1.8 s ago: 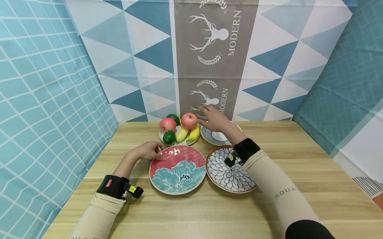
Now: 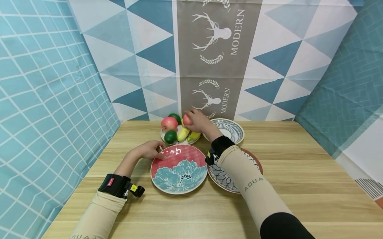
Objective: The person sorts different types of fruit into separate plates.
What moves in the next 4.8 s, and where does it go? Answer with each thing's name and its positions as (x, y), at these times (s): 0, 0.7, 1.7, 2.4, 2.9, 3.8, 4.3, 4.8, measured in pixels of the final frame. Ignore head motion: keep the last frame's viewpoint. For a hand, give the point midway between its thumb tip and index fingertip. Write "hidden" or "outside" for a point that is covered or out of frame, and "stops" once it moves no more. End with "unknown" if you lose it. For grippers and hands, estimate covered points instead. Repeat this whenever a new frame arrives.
red apple: (189, 120) (188, 119) (186, 123) (176, 139) (172, 155) (166, 169) stops
right hand: (181, 119) (181, 118) (178, 123) (166, 141) (161, 158) (155, 174) stops

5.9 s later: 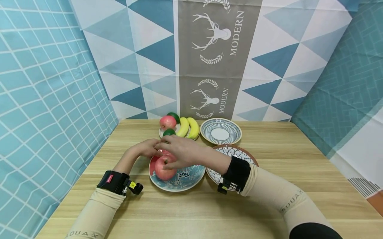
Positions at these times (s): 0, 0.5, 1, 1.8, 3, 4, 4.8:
right hand: (155, 159) (158, 142) (158, 131) (160, 118) (158, 121) (159, 119) (160, 113)

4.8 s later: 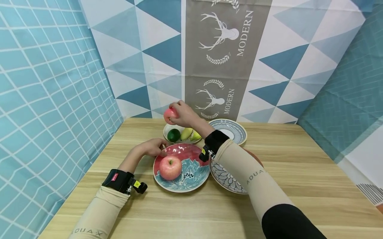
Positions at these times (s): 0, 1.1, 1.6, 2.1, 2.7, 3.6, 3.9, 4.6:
red apple: (172, 116) (178, 128) (185, 142) (188, 153) (192, 161) (192, 165) stops
right hand: (166, 113) (173, 126) (181, 140) (183, 151) (186, 155) (185, 158) (185, 157) (188, 151)

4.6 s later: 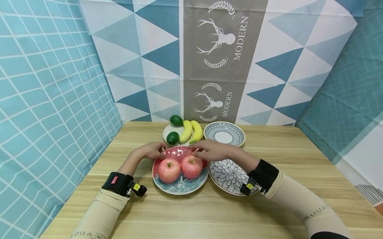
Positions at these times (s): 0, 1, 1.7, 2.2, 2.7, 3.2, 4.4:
right hand: (187, 153) (216, 138) (228, 139) (236, 143) (241, 147) (241, 152) (241, 158)

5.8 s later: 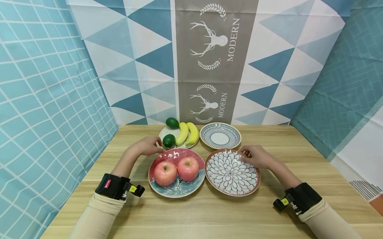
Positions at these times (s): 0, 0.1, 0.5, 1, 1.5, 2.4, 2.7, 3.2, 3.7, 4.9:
green lime: (169, 141) (169, 141) (169, 141) (169, 141) (169, 141) (168, 141) (168, 141) (169, 140) (175, 135) (217, 143)
left hand: (159, 150) (160, 146) (169, 131) (172, 125) (172, 132) (171, 139) (171, 140) (171, 139) (177, 133) (219, 146)

